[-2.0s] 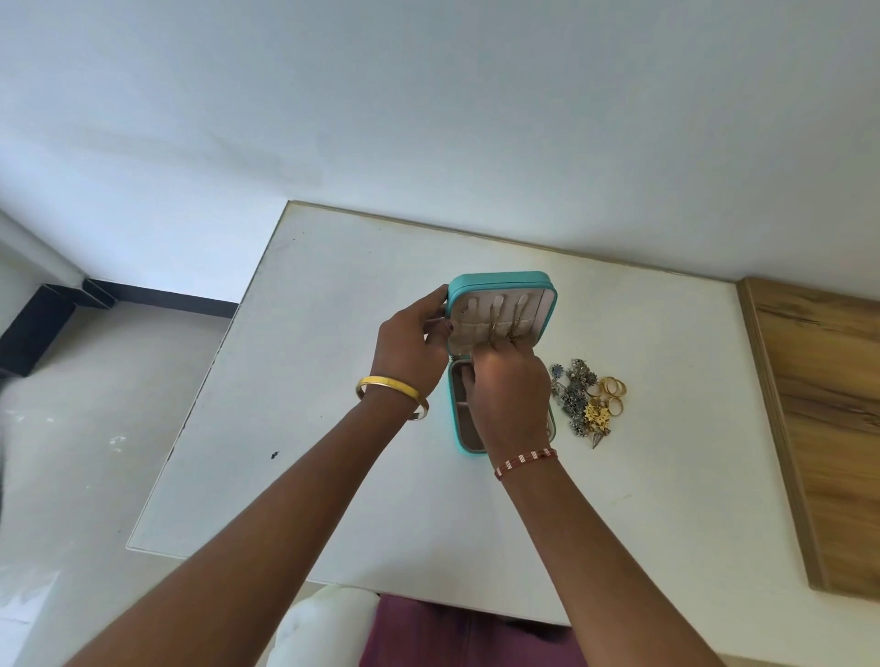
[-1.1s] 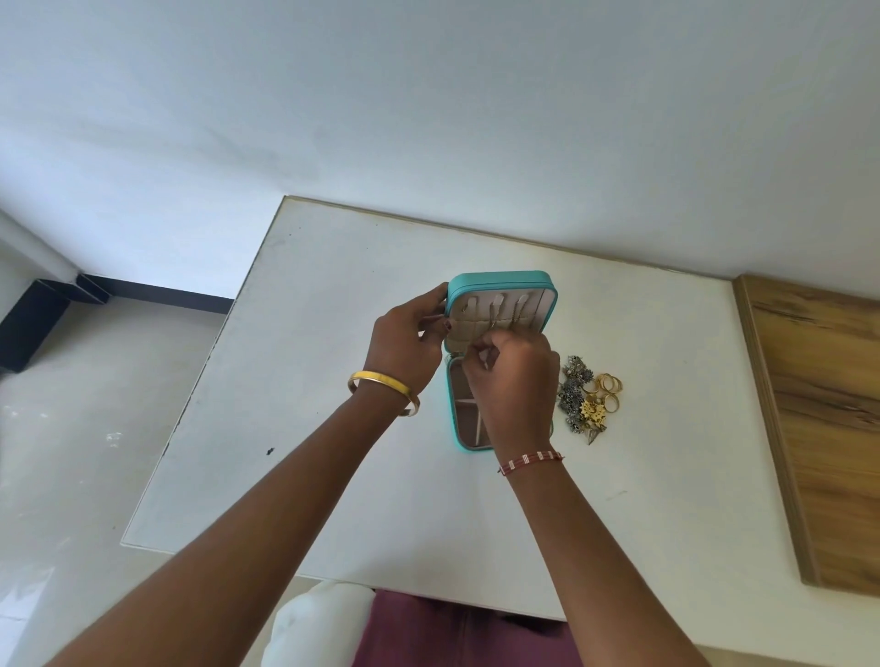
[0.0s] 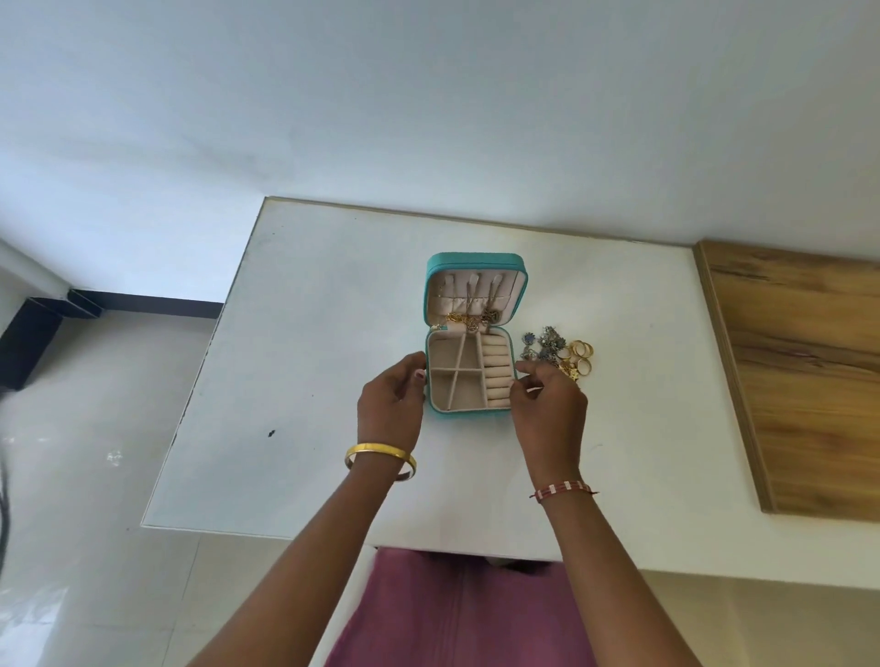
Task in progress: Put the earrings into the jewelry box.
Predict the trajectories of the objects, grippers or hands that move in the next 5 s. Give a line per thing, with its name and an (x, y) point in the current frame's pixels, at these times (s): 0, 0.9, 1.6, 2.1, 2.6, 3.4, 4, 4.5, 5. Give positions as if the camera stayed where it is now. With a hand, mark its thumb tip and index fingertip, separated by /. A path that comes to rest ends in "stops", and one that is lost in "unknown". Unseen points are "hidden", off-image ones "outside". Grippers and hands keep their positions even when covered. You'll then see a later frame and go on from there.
teal jewelry box: (472, 333) (442, 327) stops
dark silver dangling earring: hidden hidden hidden (559, 371) (559, 371) (560, 396) (565, 410) (555, 431) (538, 439)
left hand: (415, 377)/(425, 358) (386, 389)/(395, 360) (426, 418)/(437, 395) (528, 415)/(540, 396) (529, 423)/(530, 399) (520, 431)/(526, 409) (527, 448)/(554, 439) (528, 445)/(545, 440) (529, 449)/(547, 444)
right hand: (520, 378)/(518, 361) (483, 385)/(487, 366) (515, 411)/(513, 411) (566, 398)/(576, 391) (576, 397)/(583, 387) (575, 409)/(572, 405) (587, 391)/(592, 389) (581, 422)/(574, 424) (547, 433)/(539, 427)

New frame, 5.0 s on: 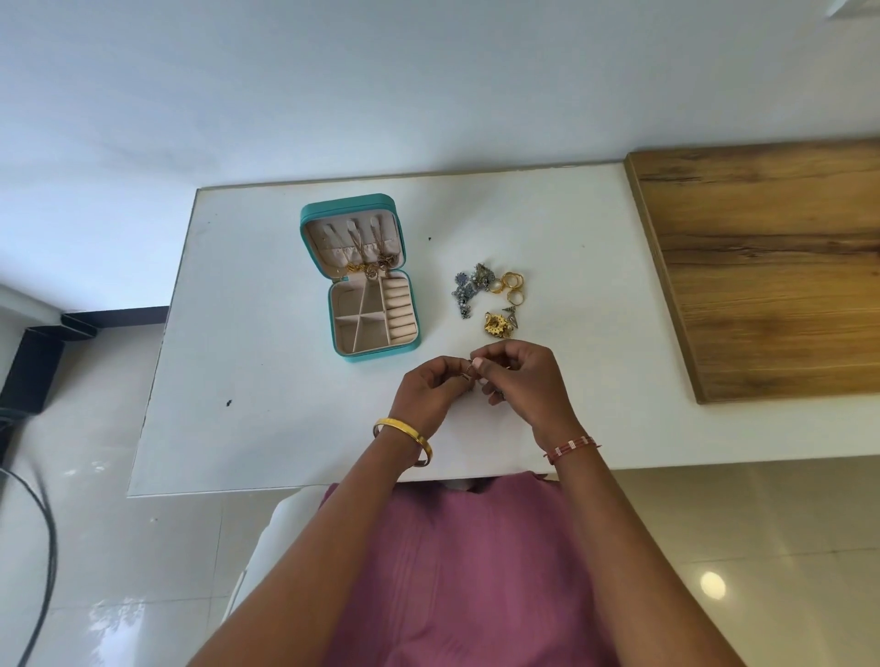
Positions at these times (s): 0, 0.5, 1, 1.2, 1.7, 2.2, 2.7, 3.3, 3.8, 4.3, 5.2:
dark silver dangling earring: (470, 369) (458, 358) (447, 361) (440, 362) (439, 366) (439, 367) (438, 369) (430, 358) (410, 365) (401, 373) (373, 327)
dark silver dangling earring: (469, 289) (469, 289) (469, 289) (469, 289) (464, 304) (475, 355) (476, 353) (443, 351) (411, 361) (412, 365) (372, 320)
left hand: (466, 379)/(478, 371) (453, 354)/(459, 354) (435, 356)/(439, 351) (435, 358)/(439, 352) (428, 361)/(433, 353) (427, 363)/(430, 356) (427, 363)/(430, 357) (425, 355)/(428, 340) (401, 353)/(400, 333) (395, 353)/(384, 315) (359, 328)/(368, 323)
right hand: (478, 362)/(472, 357) (466, 358)/(462, 345) (464, 311)/(471, 302) (476, 307)/(475, 307) (478, 351)/(465, 342) (487, 383)/(480, 376) (480, 363)/(480, 356) (451, 343)/(445, 331) (423, 346)/(415, 334) (405, 345)/(399, 338) (379, 306)/(372, 301)

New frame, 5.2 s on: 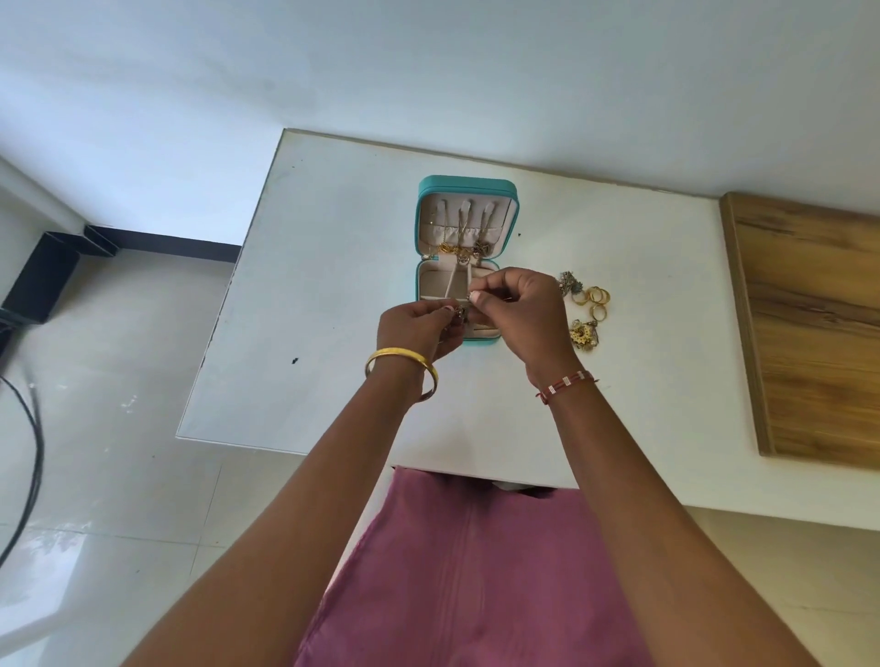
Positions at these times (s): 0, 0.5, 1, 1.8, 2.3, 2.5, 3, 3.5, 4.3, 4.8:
dark silver dangling earring: (466, 308) (461, 317) (459, 325) stops
silver bell drop earring: (545, 295) (545, 295) (545, 295) (531, 367) (526, 380) (527, 383) (517, 361) (521, 333) (513, 345) (494, 412)
small triangular earring: hidden hidden hidden (581, 288) (581, 288) (581, 288) (581, 288) hidden hidden (541, 396)
left hand: (448, 313)/(456, 309) (431, 316)/(443, 302) (511, 339)/(533, 326) (483, 373)/(501, 359) (483, 376)/(498, 363) (477, 369)/(489, 353) (500, 353)/(516, 333) (518, 315)/(526, 305) (511, 328)/(521, 315) (491, 390)/(502, 377)
right hand: (479, 295)/(471, 289) (473, 303)/(466, 299) (566, 323)/(554, 316) (528, 396)/(524, 388) (544, 362)/(535, 355) (540, 365)/(531, 360) (521, 350)/(518, 337) (570, 300)/(557, 289) (558, 298)/(549, 296) (543, 386)/(535, 378)

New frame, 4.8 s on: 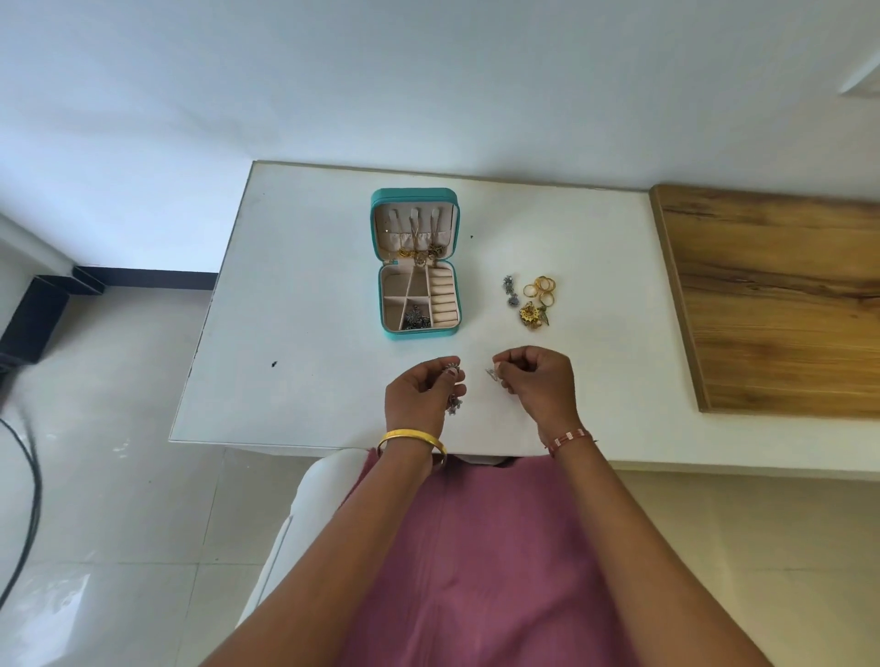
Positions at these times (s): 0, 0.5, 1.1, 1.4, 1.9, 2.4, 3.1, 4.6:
silver bell drop earring: (454, 391) (456, 394) (465, 371) (460, 367) (438, 384) (423, 392) (397, 332) (393, 316)
silver bell drop earring: (510, 290) (510, 290) (510, 290) (508, 291) (462, 354) (425, 392) (384, 321) (394, 321)
small triangular earring: (495, 373) (499, 379) (509, 355) (509, 355) hidden hidden hidden hidden
left hand: (450, 372)/(458, 359) (454, 378)/(463, 364) (462, 353)/(468, 339) (456, 351)/(463, 337) (436, 367)/(441, 353) (417, 382)/(416, 364) (385, 320)/(387, 300) (376, 314)/(383, 297)
right hand: (499, 366)/(492, 360) (508, 380)/(503, 364) (518, 295)/(520, 288) (519, 296)/(516, 293) (477, 345)/(478, 331) (436, 388)/(430, 365) (401, 316)/(400, 309) (470, 316)/(458, 304)

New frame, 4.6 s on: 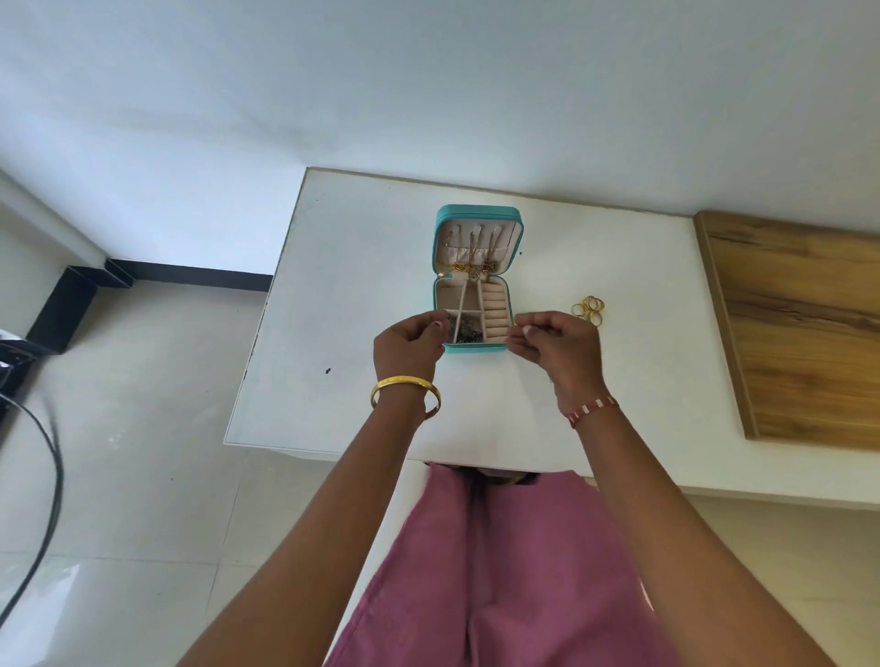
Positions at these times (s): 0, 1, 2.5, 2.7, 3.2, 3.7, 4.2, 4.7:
small triangular earring: hidden (555, 383) (545, 368) (542, 370) (531, 380) (481, 383) (464, 379) (464, 385)
small triangular earring: (596, 337) (596, 337) (591, 337) (587, 341) (579, 363) (528, 383) (503, 381) (488, 401)
left hand: (437, 327)/(445, 311) (531, 382)/(535, 368) (542, 371)/(547, 360) (539, 375)/(547, 361) (527, 387)/(542, 365) (483, 386)/(488, 374) (465, 384)/(470, 370) (459, 391)/(472, 374)
right hand: (527, 334)/(516, 321) (557, 377)/(552, 372) (594, 344)/(594, 326) (594, 342)/(588, 336) (577, 370)/(572, 358) (531, 383)/(518, 364) (501, 380)/(501, 368) (488, 385)/(485, 381)

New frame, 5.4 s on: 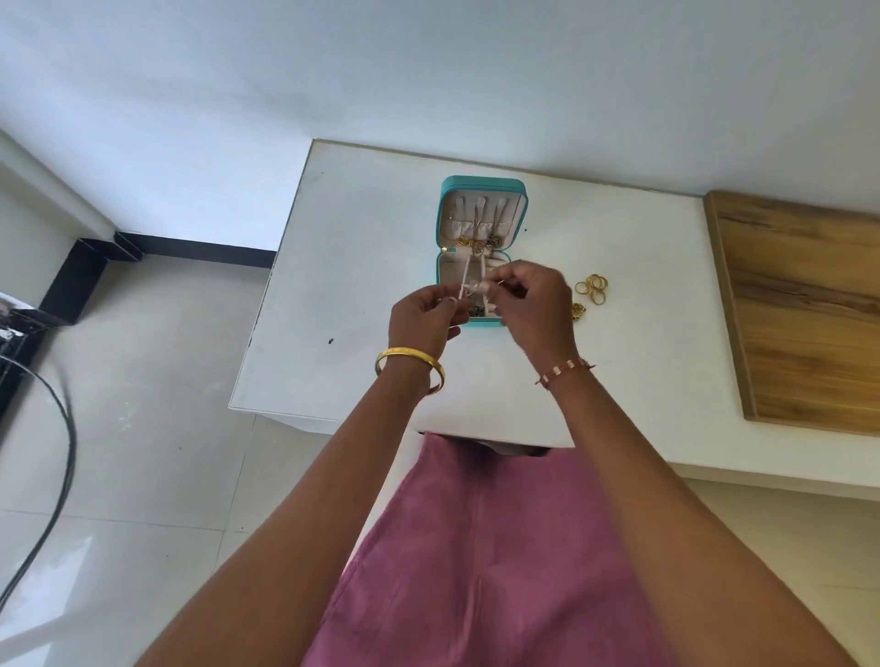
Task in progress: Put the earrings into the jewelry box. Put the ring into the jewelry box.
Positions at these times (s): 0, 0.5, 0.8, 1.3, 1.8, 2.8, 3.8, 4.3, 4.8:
small triangular earring: (476, 287) (476, 271) (476, 265) (472, 276) stops
small triangular earring: (483, 287) (479, 271) (479, 265) (475, 278) stops
gold flower earring: (576, 311) (576, 311) (576, 311) (576, 311) (572, 314) (563, 321) (535, 362) (519, 349) (505, 354)
gold flower earring: (579, 315) (579, 315) (579, 315) (579, 315) (579, 318) (579, 325) (568, 332) (551, 339) (539, 347)
left hand: (452, 304)/(461, 290) (444, 301)/(456, 290) (442, 297)/(455, 285) (439, 297)/(451, 286) (470, 318)/(485, 306) (544, 360)/(560, 350) (534, 361)/(535, 350) (514, 340)/(527, 335) (505, 349)/(521, 336)
right hand: (485, 283)/(485, 279) (484, 262)/(483, 259) (481, 259)/(482, 255) (480, 258)/(465, 254) (539, 294)/(530, 282) (574, 324)/(581, 318) (564, 352)/(558, 344) (561, 326)/(557, 319) (543, 339)/(537, 332)

